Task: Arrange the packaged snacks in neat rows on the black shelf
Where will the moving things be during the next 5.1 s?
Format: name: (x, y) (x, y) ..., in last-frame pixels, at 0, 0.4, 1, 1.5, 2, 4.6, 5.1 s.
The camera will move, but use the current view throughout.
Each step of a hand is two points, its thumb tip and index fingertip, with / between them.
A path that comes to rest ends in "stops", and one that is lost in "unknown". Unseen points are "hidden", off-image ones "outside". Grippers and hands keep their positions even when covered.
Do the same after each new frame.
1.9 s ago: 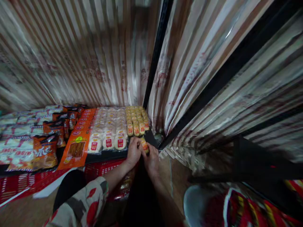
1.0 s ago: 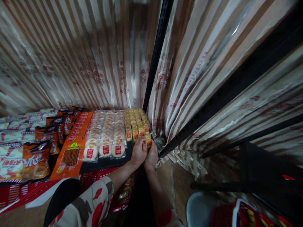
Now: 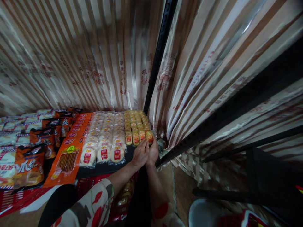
left hand: (147, 145)/(149, 141) (146, 147)/(148, 141) (145, 148)/(148, 142) (145, 149)/(148, 144) (143, 156)/(146, 152) unknown
right hand: (150, 142)/(152, 137) (149, 142)/(149, 140) (149, 144)/(147, 140) (149, 147)/(147, 141) (146, 156)/(144, 149) (111, 187)/(113, 184) unknown

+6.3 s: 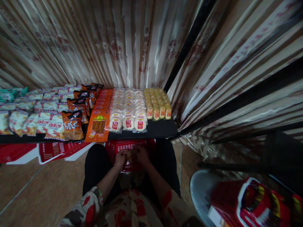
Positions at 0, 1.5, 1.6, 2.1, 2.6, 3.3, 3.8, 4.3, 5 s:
small yellow snack packet with red label: (130, 154) (133, 153) (132, 152) (134, 151) (136, 153) (146, 151) (152, 144) (154, 134) (155, 124)
left hand: (128, 155)/(128, 152) (127, 157)/(129, 151) (127, 156)/(129, 150) (130, 149)/(131, 147) (131, 149)/(132, 148) (145, 159)/(146, 154) (155, 151)/(152, 149) (157, 141)/(155, 139) (152, 135)/(153, 128)
right hand: (137, 151)/(133, 149) (140, 152)/(135, 147) (139, 153)/(135, 147) (136, 157)/(135, 152) (141, 156)/(140, 151) (148, 145)/(147, 139) (151, 138)/(150, 132) (157, 138)/(158, 131) (157, 127)/(156, 123)

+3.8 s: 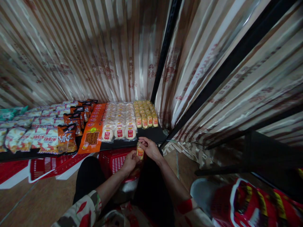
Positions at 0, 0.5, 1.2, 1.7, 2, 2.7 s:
small yellow snack packet with red label: (140, 150) (142, 141) (143, 132) (140, 128) stops
left hand: (142, 156)/(140, 155) (144, 146)/(143, 145) (141, 141)/(141, 135) (141, 138)/(141, 132) (142, 136)/(141, 131) (144, 133)/(144, 131)
right hand: (139, 144)/(138, 139) (144, 144)/(146, 138) (145, 134)/(144, 131) (143, 130)/(143, 127) (143, 129)/(143, 128) (145, 132)/(141, 128)

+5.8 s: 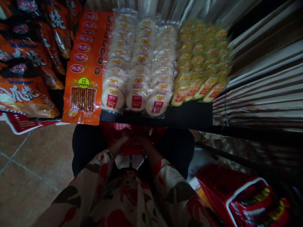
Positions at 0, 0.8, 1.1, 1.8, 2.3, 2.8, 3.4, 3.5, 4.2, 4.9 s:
small yellow snack packet with red label: hidden hidden (130, 135) (135, 138) (139, 142) (145, 147) (157, 149) (159, 150) (172, 147) (200, 123)

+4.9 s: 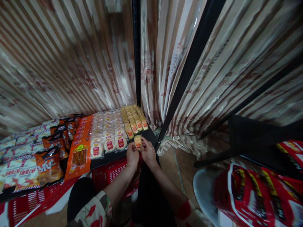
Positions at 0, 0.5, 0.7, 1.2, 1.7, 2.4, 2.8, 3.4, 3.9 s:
small yellow snack packet with red label: (138, 142) (138, 136) (138, 134) stops
left hand: (137, 151)/(137, 146) (139, 143)/(139, 138) (138, 142)/(138, 136) (138, 140)/(137, 134) (137, 139)/(136, 134) (135, 141)/(136, 137) (135, 141)/(137, 137) (134, 143)/(136, 139) (135, 148)/(138, 146)
right hand: (142, 147)/(140, 139) (143, 141)/(140, 132) (142, 140)/(140, 130) (141, 138)/(138, 128) (140, 136)/(138, 127) (141, 141)/(137, 134) (141, 141)/(137, 134) (141, 143)/(137, 137) (138, 150)/(135, 143)

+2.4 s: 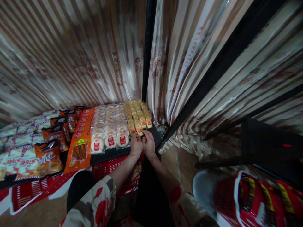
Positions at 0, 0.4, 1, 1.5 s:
left hand: (138, 138)/(139, 133) (139, 138)/(141, 134) (138, 140)/(139, 136) (138, 146)/(142, 143)
right hand: (145, 139)/(141, 131) (145, 138)/(140, 131) (144, 141)/(141, 134) (141, 147)/(138, 140)

